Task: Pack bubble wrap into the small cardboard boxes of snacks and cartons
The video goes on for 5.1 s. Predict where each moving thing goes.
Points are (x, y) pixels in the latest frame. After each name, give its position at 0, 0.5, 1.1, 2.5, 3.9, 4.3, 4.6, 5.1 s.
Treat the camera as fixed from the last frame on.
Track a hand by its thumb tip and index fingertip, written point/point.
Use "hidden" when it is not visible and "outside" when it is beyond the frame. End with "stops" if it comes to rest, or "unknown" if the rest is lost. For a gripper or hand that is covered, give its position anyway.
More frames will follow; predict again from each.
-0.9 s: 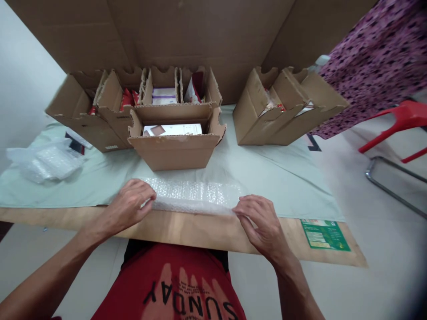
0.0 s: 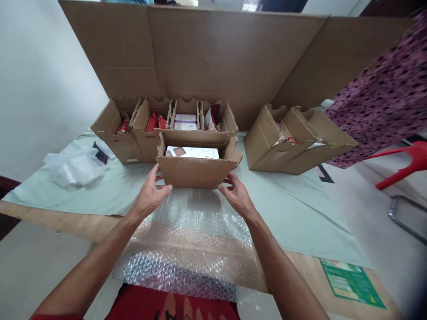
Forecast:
bubble wrap sheet: (187, 249) (187, 249) (198, 224) (203, 246) (254, 267) (243, 248) (241, 232) (240, 219)
small cardboard box with white carton: (195, 162) (185, 163) stops
left hand: (170, 184)/(162, 162) (147, 207)/(146, 192) (156, 194)/(158, 188) (150, 260)/(164, 243) (205, 213)/(208, 216) (223, 254)/(247, 253) (224, 267)/(241, 244) (226, 240)/(232, 244)
right hand: (219, 185)/(219, 171) (234, 216)/(233, 204) (247, 211)/(246, 203) (265, 288)/(261, 290) unknown

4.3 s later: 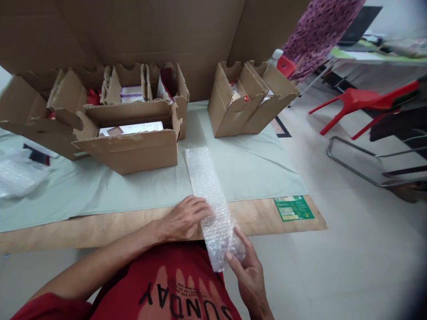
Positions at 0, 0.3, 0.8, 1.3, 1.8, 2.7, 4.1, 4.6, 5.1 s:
bubble wrap sheet: (212, 206) (206, 194) (204, 182) (202, 180) (203, 179) (202, 186) (185, 206) (132, 85) (148, 112)
left hand: (194, 217)/(214, 210) (196, 227)/(208, 203) (194, 205)/(200, 206) (192, 203)/(194, 189) (193, 200)/(193, 181) (194, 207)/(196, 199) (188, 218)/(192, 208) (123, 141)/(125, 129) (120, 140)/(128, 135)
right hand: (229, 250)/(232, 230) (227, 224)/(227, 205) (220, 207)/(229, 180) (211, 194)/(214, 180) (216, 204)/(217, 187) (211, 208)/(205, 203) (198, 202)/(200, 201) (177, 94)/(184, 95) (175, 118)/(175, 109)

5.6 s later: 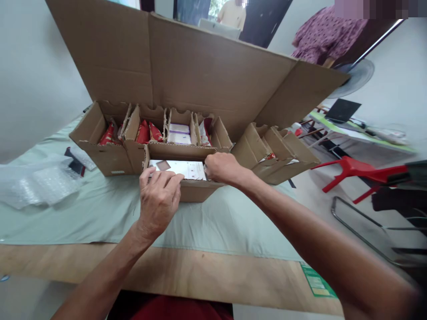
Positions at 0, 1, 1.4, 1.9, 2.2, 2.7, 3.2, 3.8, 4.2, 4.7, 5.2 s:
bubble wrap sheet: (207, 171) (333, 250) (333, 250) (333, 250) (333, 250) (333, 250) hidden hidden hidden hidden hidden
small cardboard box with white carton: (183, 175) (216, 206) (240, 215) (241, 221) (242, 220) (260, 202) (243, 164) (237, 151) stops
small cardboard box with red-and-white snack bags: (211, 133) (211, 133) (211, 133) (211, 133) (211, 133) (211, 133) (211, 133) (211, 133) (215, 144) (257, 235) (232, 211)
left hand: (177, 181)/(184, 178) (182, 225)/(167, 196) (204, 245)/(194, 210) (210, 216)/(201, 196) (214, 216)/(204, 196) (211, 219)/(205, 196) (207, 221)/(207, 200) (207, 223)/(209, 203) (203, 214)/(198, 195) (193, 221)/(181, 197) (190, 234)/(177, 210)
right hand: (209, 168)/(208, 168) (239, 217)/(239, 195) (266, 228)/(262, 204) (277, 265)/(287, 236) (264, 261)/(284, 225) (257, 233)/(301, 226) (233, 189)/(263, 181) (226, 191)/(229, 179) (217, 156)/(214, 150) (309, 273)/(313, 248) (268, 231)/(256, 211)

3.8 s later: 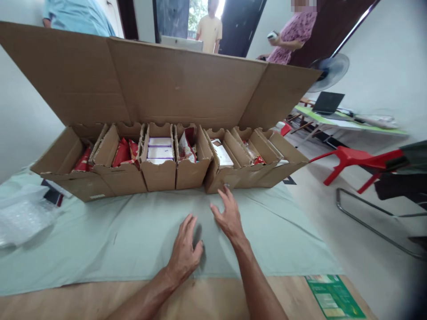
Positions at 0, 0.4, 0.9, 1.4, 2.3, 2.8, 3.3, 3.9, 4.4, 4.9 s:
small cardboard box with red-and-white snack bags: (191, 156) (191, 156) (237, 257) (212, 230) (170, 199) stops
bubble wrap sheet: (28, 218) (28, 218) (28, 218) (28, 218) (20, 215) (54, 231) (168, 278) (143, 265) (174, 271) (182, 264)
left hand: (195, 242)/(196, 218) (189, 232)/(184, 211) (170, 247)/(156, 220) (171, 262)/(157, 233) (37, 220)/outside outside (126, 290)/(136, 270) (119, 274)/(123, 258) (126, 279)/(128, 270) (121, 251)/(122, 240)
right hand: (211, 203)/(214, 190) (196, 168)/(192, 161) (304, 297)/(303, 264) (257, 246)/(245, 222) (194, 219)/(200, 208) (202, 223)/(209, 211) (173, 294)/(165, 263) (214, 265)/(207, 271) (199, 269)/(199, 264) (231, 255)/(235, 250)

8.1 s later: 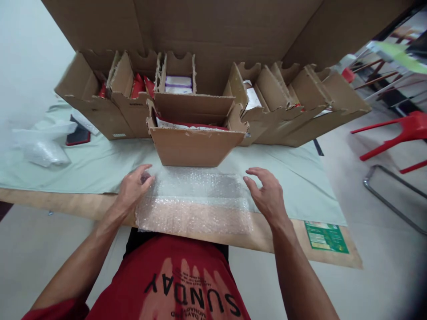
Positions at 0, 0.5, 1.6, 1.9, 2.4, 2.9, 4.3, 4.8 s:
bubble wrap sheet: (195, 202) (194, 203) (193, 202) (196, 206) (202, 201) (200, 200) (150, 191) (144, 169)
left hand: (153, 176)/(151, 165) (174, 207)/(177, 188) (145, 230)/(156, 208) (144, 222)/(153, 203) (147, 200)/(145, 203) (153, 196)/(148, 194) (146, 195)/(155, 194) (139, 190)/(134, 174)
right hand: (243, 176)/(241, 174) (212, 203)/(214, 188) (251, 218)/(243, 215) (264, 215)/(256, 215) (260, 207)/(255, 208) (248, 199)/(251, 193) (156, 233)/(154, 233) (146, 172)/(153, 161)

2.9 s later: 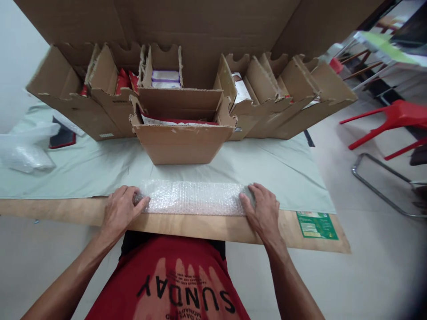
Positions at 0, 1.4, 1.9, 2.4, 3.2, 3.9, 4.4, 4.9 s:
bubble wrap sheet: (193, 197) (140, 192) (134, 170) (139, 168) (136, 186) (128, 204) (164, 218) hidden
left hand: (144, 196)/(139, 195) (137, 196)/(147, 195) (130, 192)/(123, 175) (131, 189)/(124, 173) (128, 206)/(130, 196) (122, 210)/(128, 197) (161, 225)/(162, 193) (168, 135)/(169, 114)
right hand: (241, 194)/(244, 188) (147, 234)/(147, 235) (135, 173)/(143, 161) (157, 192)/(150, 192) (149, 205)/(142, 204) (142, 205)/(135, 201) (168, 219)/(165, 212) unknown

